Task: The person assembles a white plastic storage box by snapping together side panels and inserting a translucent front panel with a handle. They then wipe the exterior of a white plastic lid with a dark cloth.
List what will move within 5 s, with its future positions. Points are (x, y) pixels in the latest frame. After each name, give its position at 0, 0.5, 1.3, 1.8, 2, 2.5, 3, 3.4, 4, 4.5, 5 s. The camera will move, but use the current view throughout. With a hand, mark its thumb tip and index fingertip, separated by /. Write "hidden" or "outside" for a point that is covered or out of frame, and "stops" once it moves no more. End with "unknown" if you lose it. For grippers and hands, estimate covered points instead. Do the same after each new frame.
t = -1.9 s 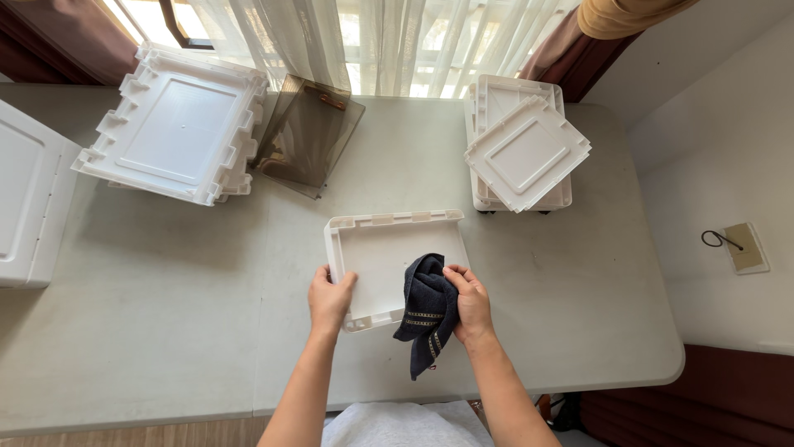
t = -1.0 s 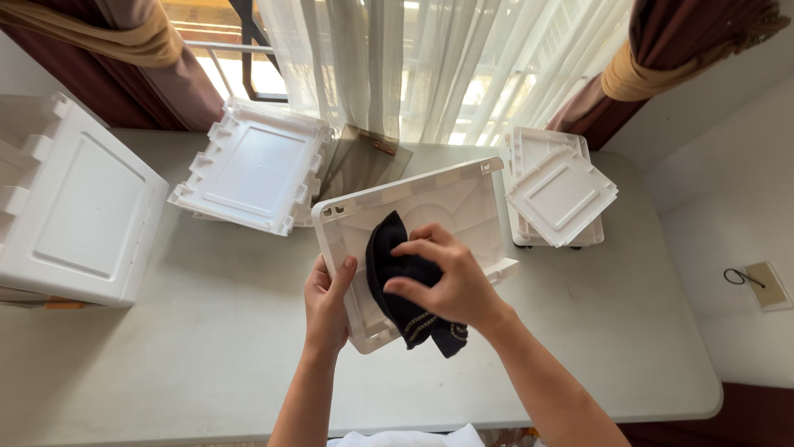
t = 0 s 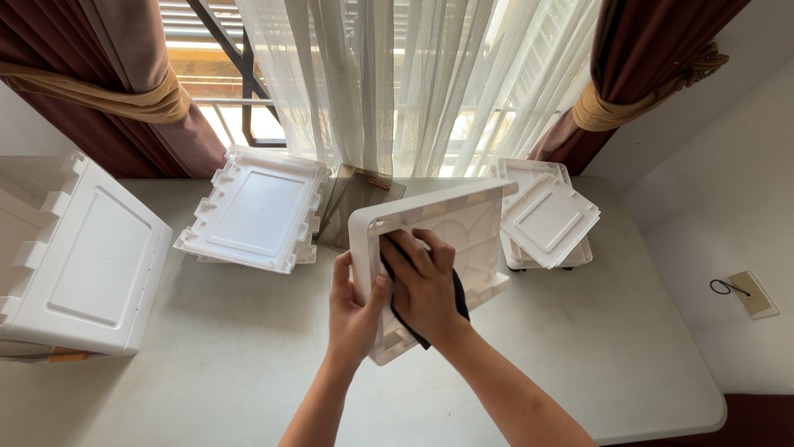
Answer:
white plastic lid: (428, 258) (393, 276) (425, 267) (403, 278) (394, 278) (380, 270) (379, 270) (401, 261) (396, 254) (372, 251) (415, 256)
dark cloth: (422, 292) (486, 277) (430, 314) (470, 271) (490, 264) (500, 246) (429, 255) (436, 251) (376, 264) (426, 235) (372, 269)
left hand: (385, 277)/(367, 253) (307, 293)/(304, 267) (345, 284)/(342, 264) (322, 293)/(320, 272) (296, 297)/(301, 277) (299, 284)/(298, 269) (300, 288)/(302, 272) (316, 286)/(319, 271) (316, 276)/(319, 257) (299, 280)/(302, 262) (339, 269)/(346, 258)
right hand: (393, 266)/(383, 240) (492, 230)/(482, 204) (369, 295)/(362, 265) (427, 250)/(418, 230) (468, 234)/(461, 216) (514, 207)/(512, 188) (417, 271)/(432, 228) (418, 242)/(441, 212) (361, 270)/(360, 238) (440, 238)/(440, 196) (373, 279)/(376, 232)

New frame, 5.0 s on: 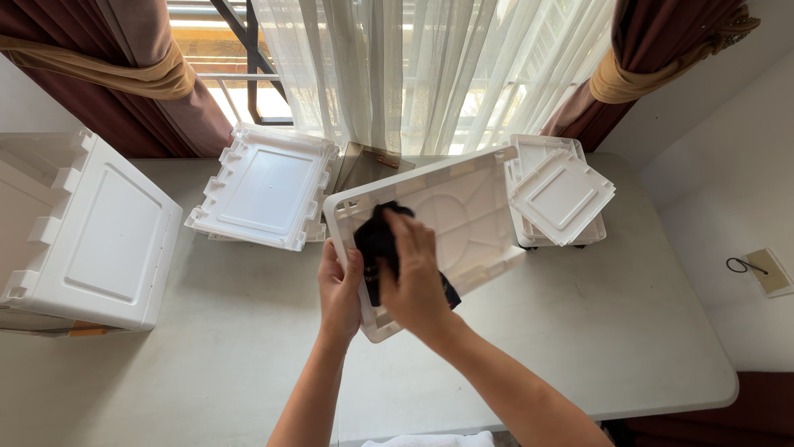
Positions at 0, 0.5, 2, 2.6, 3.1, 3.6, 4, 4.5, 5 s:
white plastic lid: (428, 236) (410, 220) (402, 222) (342, 238) (362, 239) (397, 277) (390, 292) (394, 275) (421, 278)
dark cloth: (385, 248) (381, 292) (392, 290) (470, 261) (442, 245) (477, 229) (459, 230) (465, 242) (454, 228)
left hand: (351, 248)/(358, 237) (344, 222)/(342, 218) (371, 270)/(346, 249) (267, 287)/(261, 274) (303, 309)/(290, 283) (269, 301)/(277, 261) (347, 286)/(332, 242) (363, 283)/(352, 262) (399, 313)/(381, 267)
right hand: (386, 259)/(389, 210) (379, 283)/(352, 246) (401, 303)/(372, 280) (491, 240)/(484, 211) (431, 232)/(466, 212) (460, 223)/(491, 202) (438, 232)/(466, 207) (444, 251)/(473, 212) (456, 253)/(444, 215)

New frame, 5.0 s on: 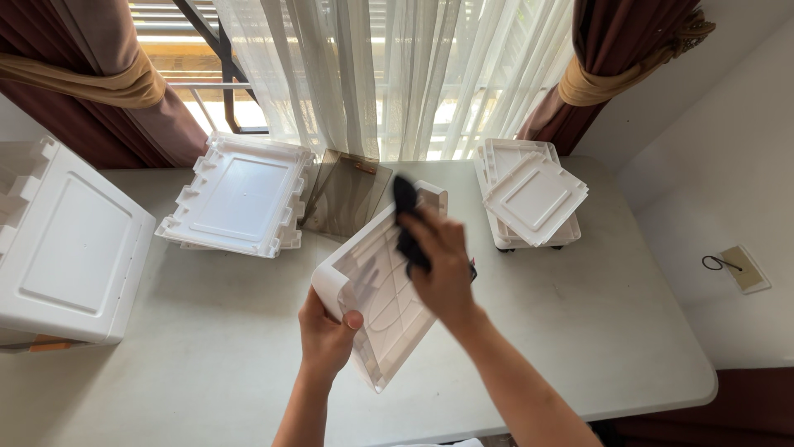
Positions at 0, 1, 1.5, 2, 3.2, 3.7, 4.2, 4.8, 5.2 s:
white plastic lid: (386, 283) (375, 288) (363, 291) (339, 253) (343, 243) (351, 255) (385, 320) (356, 272) (363, 265)
dark cloth: (414, 232) (347, 260) (385, 217) (404, 298) (383, 303) (401, 306) (444, 319) (373, 279) (433, 243)
left hand: (360, 319)/(348, 274) (335, 299)/(327, 266) (318, 284)/(313, 255) (262, 266)/(266, 242) (269, 253)/(265, 237) (328, 260)/(280, 231) (338, 348)/(372, 311) (355, 304)/(357, 294) (347, 316)/(358, 284)
right hand: (419, 257)/(402, 219) (368, 291)/(343, 249) (379, 252)/(388, 197) (391, 308)/(402, 280) (376, 333)/(358, 299) (378, 333)/(375, 293) (448, 355)/(416, 327) (360, 318)/(367, 261) (427, 248)/(429, 222)

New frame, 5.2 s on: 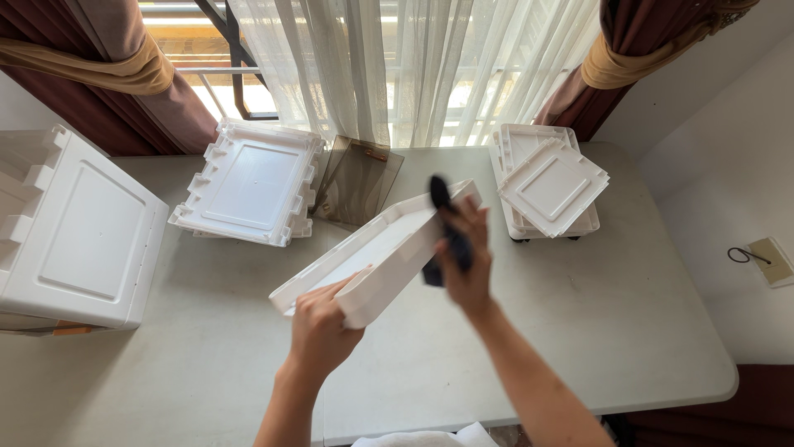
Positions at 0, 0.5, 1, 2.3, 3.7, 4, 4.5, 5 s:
white plastic lid: (376, 255) (385, 255) (372, 277) (417, 272) (394, 274) (391, 283) (413, 288) (390, 277)
dark cloth: (448, 233) (367, 302) (461, 232) (410, 259) (457, 257) (454, 285) (417, 276) (406, 282)
left hand: (359, 306)/(370, 274) (365, 311)/(362, 306) (336, 315)/(331, 315) (399, 306)/(388, 258) (349, 342)/(337, 283) (351, 339)/(342, 279) (404, 309)/(384, 266) (401, 291)/(371, 261)
right hand: (441, 238)/(444, 211) (365, 342)/(362, 290) (456, 234)/(458, 209) (410, 295)/(393, 251) (452, 258)/(453, 205) (442, 264)/(443, 221) (410, 303)/(405, 251) (413, 314)/(414, 276)

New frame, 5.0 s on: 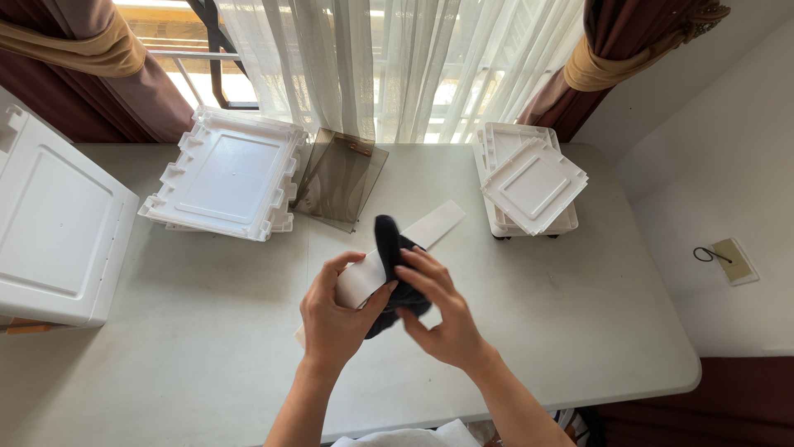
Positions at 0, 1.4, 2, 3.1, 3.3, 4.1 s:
white plastic lid: (378, 271) (394, 256) (381, 275) (383, 261) (387, 250) (398, 278)
dark cloth: (395, 276) (376, 315) (460, 238) (438, 256) (396, 293) (497, 240)
left hand: (390, 284)/(359, 254) (319, 281)/(353, 282) (310, 302)/(354, 300) (320, 267)/(346, 294) (326, 261)/(347, 288) (286, 285)/(300, 323)
right hand: (401, 308)/(402, 269) (369, 323)/(357, 317) (457, 226)/(472, 208) (439, 251)/(436, 230) (375, 333)/(371, 311) (513, 216)/(512, 195)

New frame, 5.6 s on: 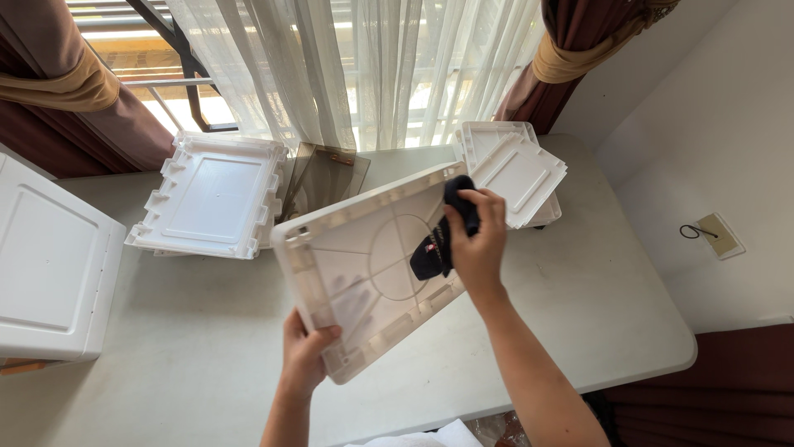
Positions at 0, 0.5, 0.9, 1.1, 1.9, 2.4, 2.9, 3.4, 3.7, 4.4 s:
white plastic lid: (385, 264) (380, 243) (351, 249) (346, 258) (340, 224) (334, 241) (335, 238) (328, 232) (343, 234) (357, 265)
dark cloth: (447, 227) (352, 277) (368, 284) (410, 252) (352, 295) (412, 263) (415, 245) (357, 302) (316, 338) (402, 208)
left hand: (332, 330)/(334, 297) (339, 308)/(339, 280) (305, 318)/(306, 284) (293, 331)/(298, 292) (320, 281)/(313, 272) (288, 308)/(288, 280) (302, 307)/(295, 278) (317, 285)/(310, 274) (324, 303)/(318, 282) (277, 324)/(315, 308)
right hand: (446, 204)/(461, 192) (347, 276)/(341, 247) (375, 295)/(362, 300) (418, 254)/(409, 263) (355, 325)/(340, 290) (420, 281)/(406, 281) (402, 262)/(414, 215) (363, 326)/(354, 287) (328, 348)/(315, 316) (408, 218)/(400, 190)

